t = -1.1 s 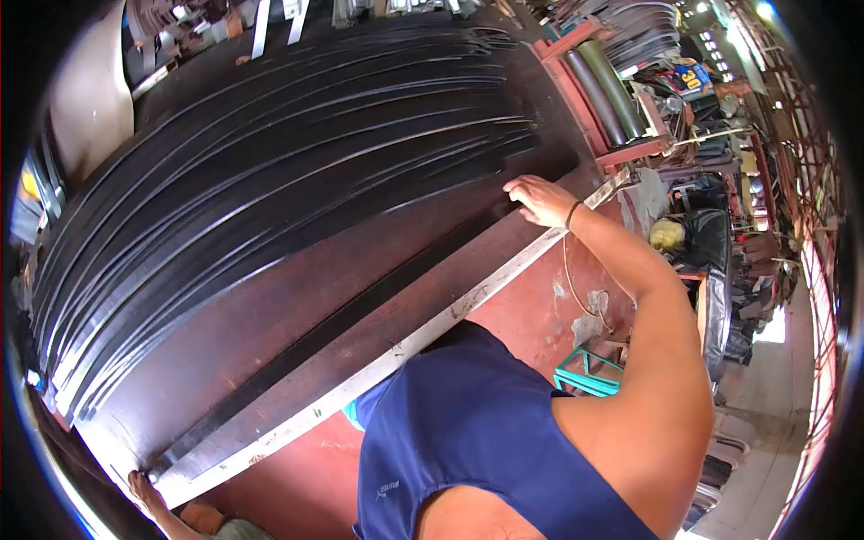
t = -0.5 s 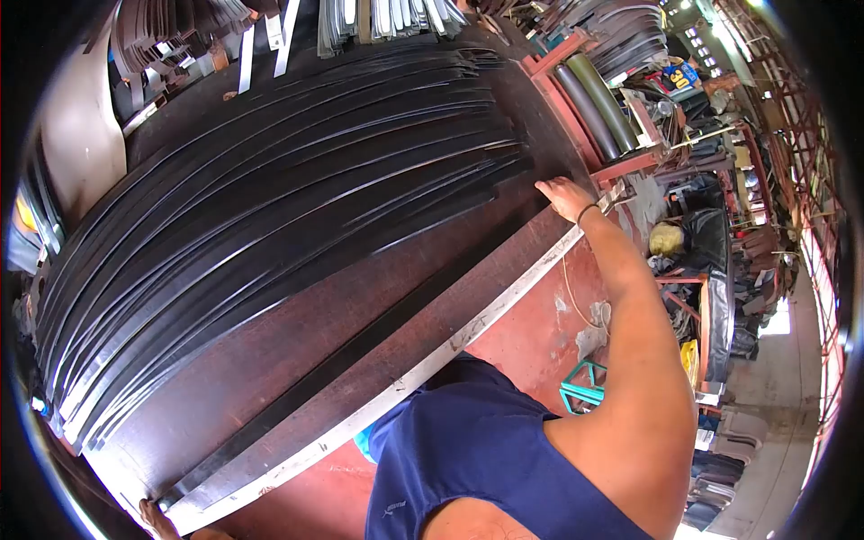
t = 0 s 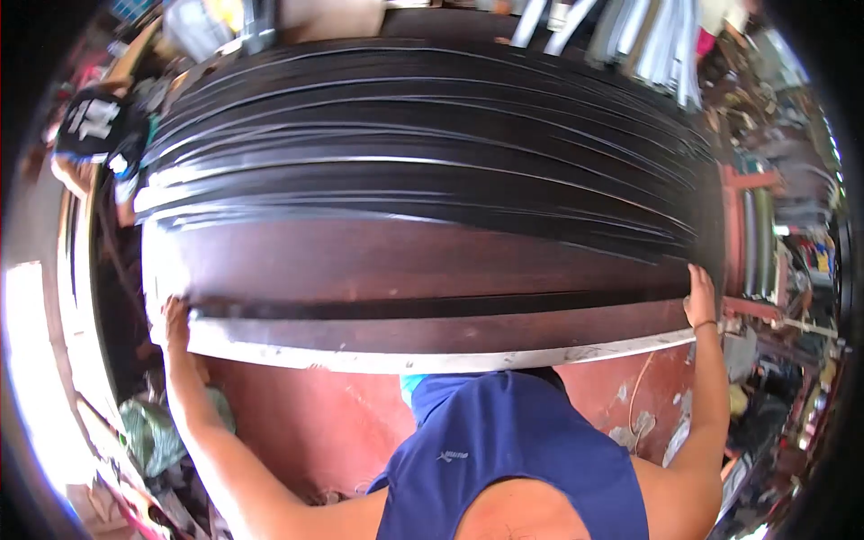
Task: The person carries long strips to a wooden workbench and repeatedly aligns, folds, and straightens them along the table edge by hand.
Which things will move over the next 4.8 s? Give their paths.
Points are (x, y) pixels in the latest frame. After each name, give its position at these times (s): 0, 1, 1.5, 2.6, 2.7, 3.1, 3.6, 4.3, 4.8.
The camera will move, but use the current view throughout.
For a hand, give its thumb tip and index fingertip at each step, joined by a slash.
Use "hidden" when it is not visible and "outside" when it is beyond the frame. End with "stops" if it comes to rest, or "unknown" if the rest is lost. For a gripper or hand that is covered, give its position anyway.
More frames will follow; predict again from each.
long black leather strip: (439, 308) (395, 265) (395, 265) (395, 265) (395, 265) (395, 265) hidden hidden hidden
long black leather strip: hidden (308, 241) (239, 292) (333, 350) (322, 330) (301, 319) (312, 303) stops
left hand: (187, 308)/(188, 305) (412, 370)/(431, 302) (653, 409)/(658, 384) (213, 344)/(206, 327) (205, 316)/(195, 301) (190, 308)/(192, 304) (187, 315)/(190, 313) stops
right hand: (693, 294)/(692, 265) (726, 315)/(729, 222) (788, 321)/(768, 174) (767, 282)/(775, 279) (756, 287)/(765, 286) (715, 299)/(728, 297) (673, 305)/(691, 283) (670, 303)/(687, 285) (668, 286)/(676, 282)

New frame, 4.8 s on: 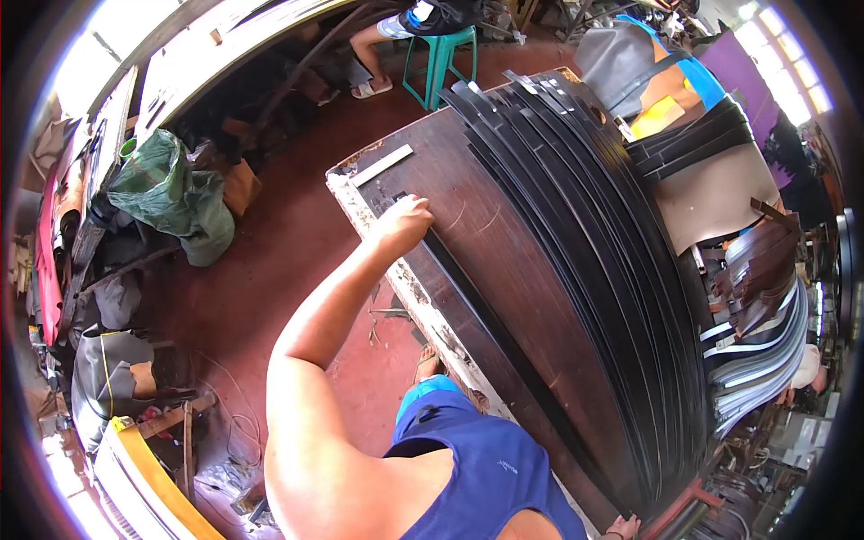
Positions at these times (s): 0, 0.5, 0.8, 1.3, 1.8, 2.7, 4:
long black leather strip: (513, 354) (558, 418) (569, 437) (580, 451) (573, 442) (517, 377) hidden
left hand: (417, 226)/(419, 228) (396, 211)/(416, 203) (392, 208)/(408, 200) (395, 206)/(405, 199) (385, 217)/(411, 201) (312, 453)/(305, 453) (149, 175)/(147, 176)
right hand: (636, 509)/(637, 510) (631, 515)/(638, 514) (620, 513)/(625, 515) (619, 508)/(632, 506) (600, 491)/(620, 484) (532, 444)/(539, 436) (186, 112)/(188, 108)

